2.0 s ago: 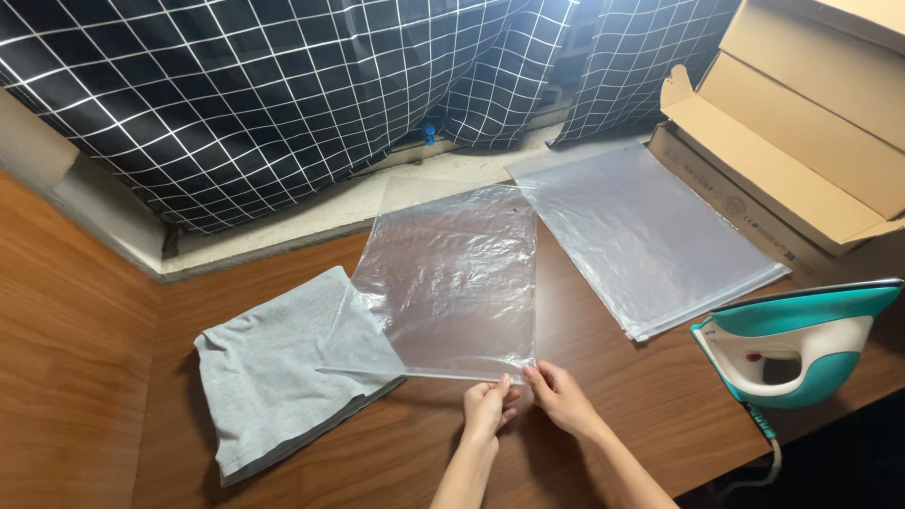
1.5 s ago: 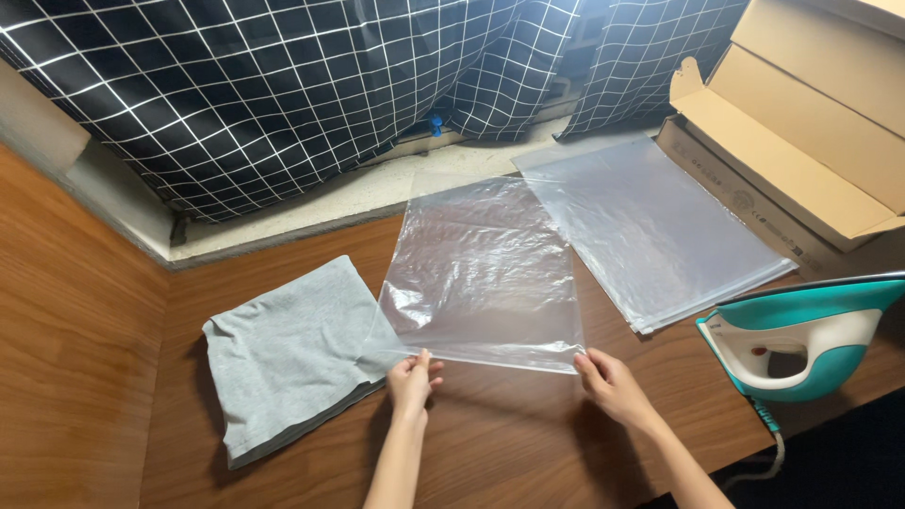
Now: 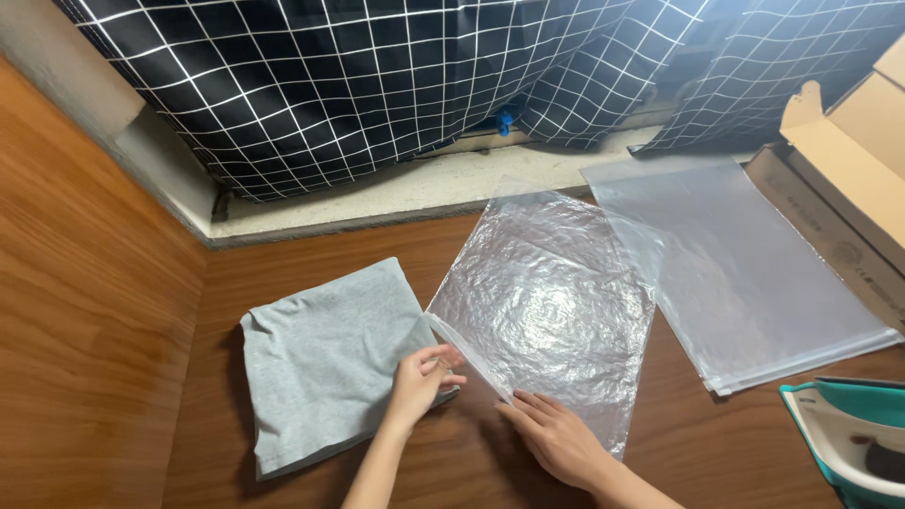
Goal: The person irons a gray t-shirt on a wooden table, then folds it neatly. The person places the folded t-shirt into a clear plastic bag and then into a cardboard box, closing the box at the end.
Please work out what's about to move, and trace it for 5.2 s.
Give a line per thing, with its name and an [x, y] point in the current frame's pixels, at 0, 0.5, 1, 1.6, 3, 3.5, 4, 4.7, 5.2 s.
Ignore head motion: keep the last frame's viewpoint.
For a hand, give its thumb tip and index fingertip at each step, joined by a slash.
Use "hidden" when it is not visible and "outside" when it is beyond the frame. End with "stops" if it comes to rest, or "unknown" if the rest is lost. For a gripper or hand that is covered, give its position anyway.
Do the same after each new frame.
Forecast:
clear plastic zip bag: [549, 308] [529, 294] [540, 302] [560, 286] [574, 282] [573, 280] [570, 277] [568, 273] [565, 280]
folded gray t-shirt: [339, 363] [343, 360] [355, 394] [388, 458] [471, 416] [477, 417] [504, 421] [513, 393] [522, 380]
left hand: [453, 354]/[453, 349] [370, 333]/[357, 306] [392, 381]/[378, 344] [428, 415]/[419, 386] [435, 352]/[388, 329] [441, 354]/[426, 340] [484, 328]/[484, 339] [453, 340]/[448, 356] [456, 349]/[425, 373]
right hand: [523, 427]/[500, 407] [510, 400]/[486, 386] [529, 382]/[513, 363] [538, 367]/[501, 341] [539, 364]/[490, 337] [493, 337]/[455, 318] [494, 321]/[477, 299] [516, 357]/[492, 331] [513, 363]/[499, 335]

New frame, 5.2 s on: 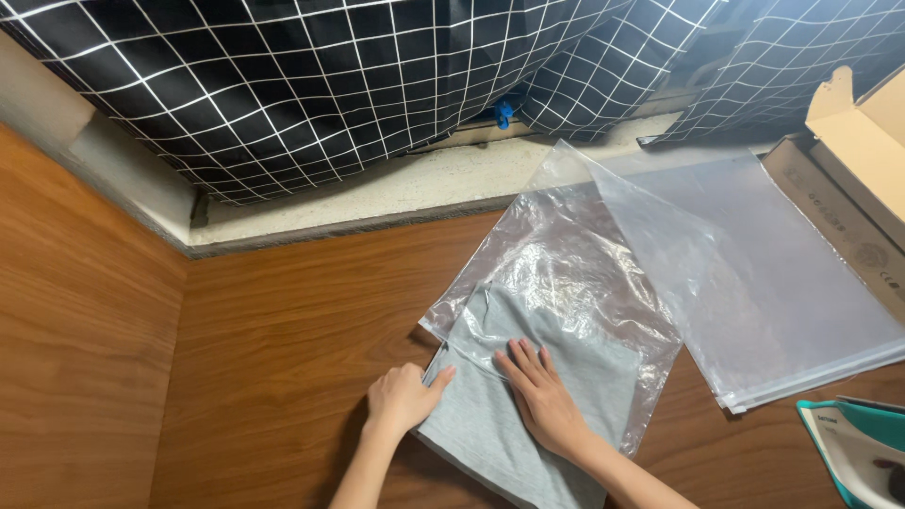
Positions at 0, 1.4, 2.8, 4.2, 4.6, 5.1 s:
clear plastic zip bag: [568, 294] [569, 338] [519, 350] [567, 262] [569, 278] [560, 305]
folded gray t-shirt: [523, 400] [486, 418] [529, 342] [608, 255] stops
left hand: [453, 369]/[420, 393] [419, 435]/[405, 414] [440, 373]/[472, 373] [559, 282]/[567, 288] [503, 295]/[502, 285] [397, 293]/[403, 299]
right hand: [513, 384]/[498, 355] [476, 415]/[463, 388] [466, 397]/[451, 369] [532, 281]/[519, 257] [545, 316]/[528, 295] [458, 403]/[444, 408]

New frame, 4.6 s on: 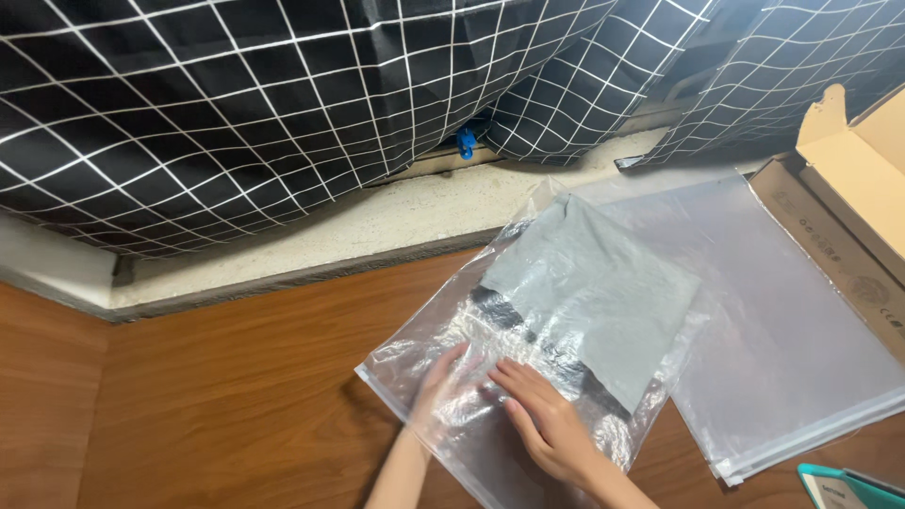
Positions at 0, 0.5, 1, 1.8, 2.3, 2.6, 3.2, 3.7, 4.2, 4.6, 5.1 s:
clear plastic zip bag: [537, 353] [533, 368] [542, 396] [541, 404] [541, 380] [546, 385] [552, 416] [549, 405] [599, 407] [612, 412] [632, 439]
folded gray t-shirt: [591, 297] [591, 297] [573, 313] [572, 319] [574, 316] [576, 316] [567, 338] [565, 322] [569, 328] [582, 335] [606, 381]
left hand: [466, 362]/[467, 343] [345, 361]/[355, 364] [375, 429]/[371, 434] [369, 424]/[365, 445] [360, 410]/[361, 430] [359, 412]/[362, 432] outside [454, 365]/[454, 370] [494, 437]/[478, 449] [426, 455]/[429, 458] outside
right hand: [510, 403]/[491, 374] outside [366, 465]/[360, 464] [407, 463]/[414, 471] outside outside outside [687, 429]/[692, 415] [705, 343]/[701, 344] [715, 353]/[700, 342] [536, 428]/[519, 422]

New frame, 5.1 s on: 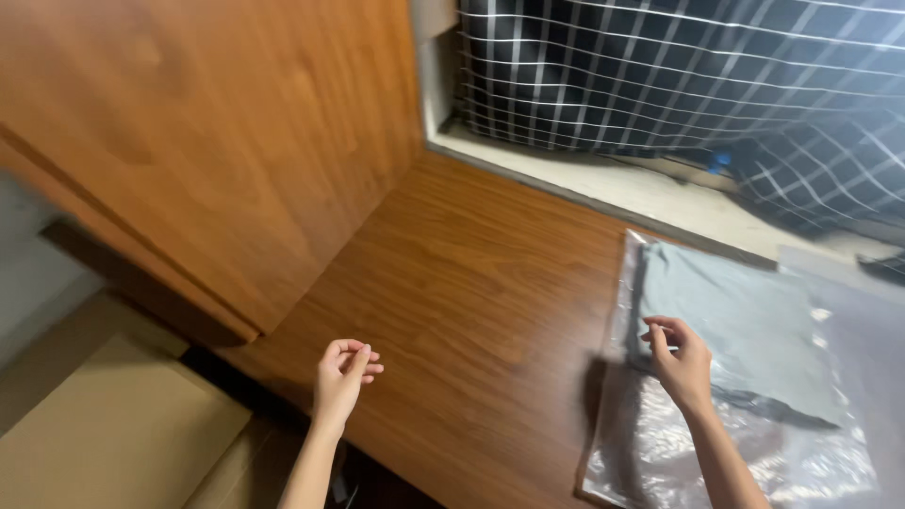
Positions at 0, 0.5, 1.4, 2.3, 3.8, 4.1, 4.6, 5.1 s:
plain brown cardboard box: [71, 353] [71, 353] [71, 353] [59, 392] outside outside outside outside
left hand: [365, 348]/[364, 352] [67, 508]/[84, 507] outside outside outside outside outside outside
right hand: [655, 330]/[643, 324] [417, 345]/[408, 343] [75, 338]/[83, 328] [95, 349]/[135, 331] outside outside outside outside

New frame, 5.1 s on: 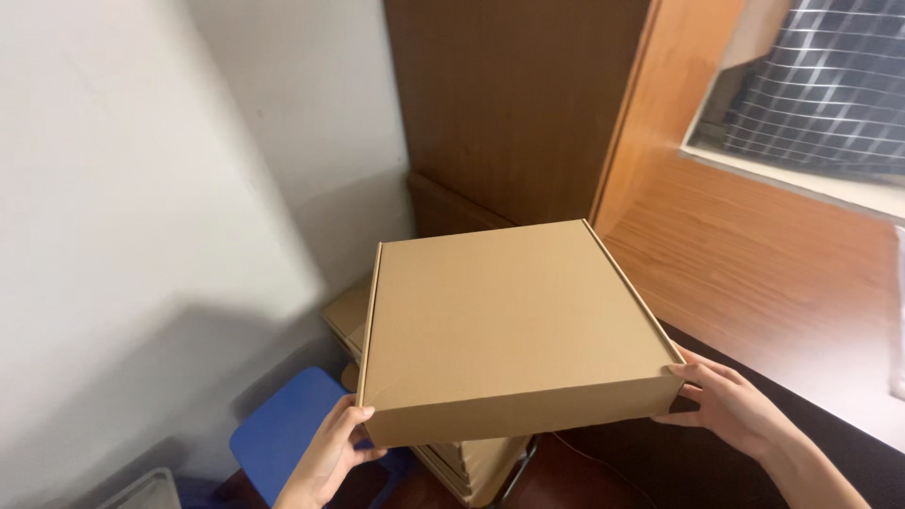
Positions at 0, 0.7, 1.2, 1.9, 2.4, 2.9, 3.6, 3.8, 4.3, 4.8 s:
plain brown cardboard box: [509, 328] [744, 375] [762, 298] [768, 273] [767, 281] [772, 266] [787, 231] [786, 210] [758, 225] [744, 217]
left hand: [368, 411]/[373, 406] [604, 380]/[595, 382] [641, 282]/[634, 289] [668, 243]/[651, 243] [667, 249]/[640, 247] [673, 217]/[678, 248] [713, 100]/[719, 110] [740, 67]/[743, 63] [709, 117]/[697, 131] [698, 104]/[682, 124]
right hand: [677, 368]/[654, 342] outside outside outside/[900, 343] [904, 325]/[880, 337] outside outside outside outside outside/[899, 149]

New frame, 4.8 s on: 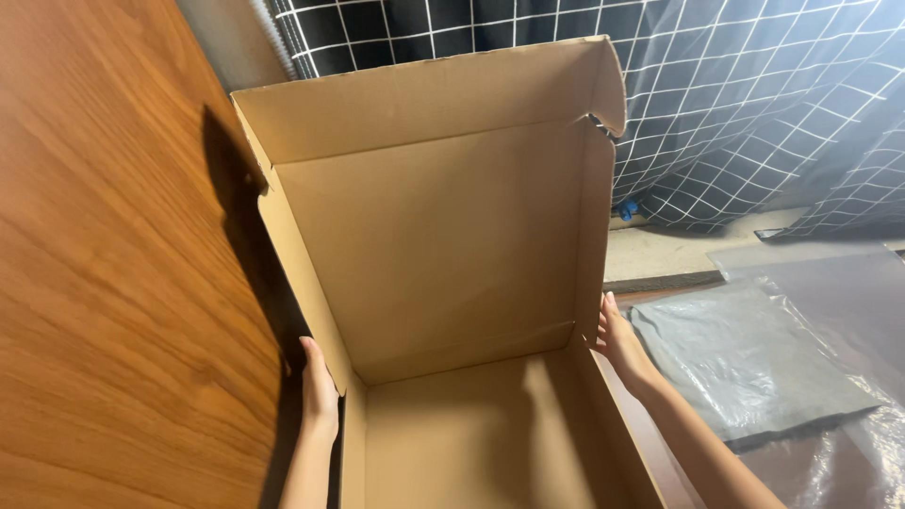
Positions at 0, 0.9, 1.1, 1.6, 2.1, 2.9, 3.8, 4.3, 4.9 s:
clear plastic zip bag: [785, 421] [785, 421] [785, 421] [796, 433] [841, 383] outside outside outside outside
folded gray t-shirt: [747, 361] [747, 361] [747, 361] [754, 365] [822, 349] outside outside outside outside
plain brown cardboard box: [474, 382] [424, 388] stops
left hand: [304, 340]/[313, 344] [706, 434]/[677, 419] [681, 456]/[663, 437] [690, 435]/[698, 445] [697, 343]/[703, 354] outside outside outside outside
right hand: [608, 296]/[575, 291] outside outside/[902, 410] [893, 400]/[899, 419] outside outside outside outside outside

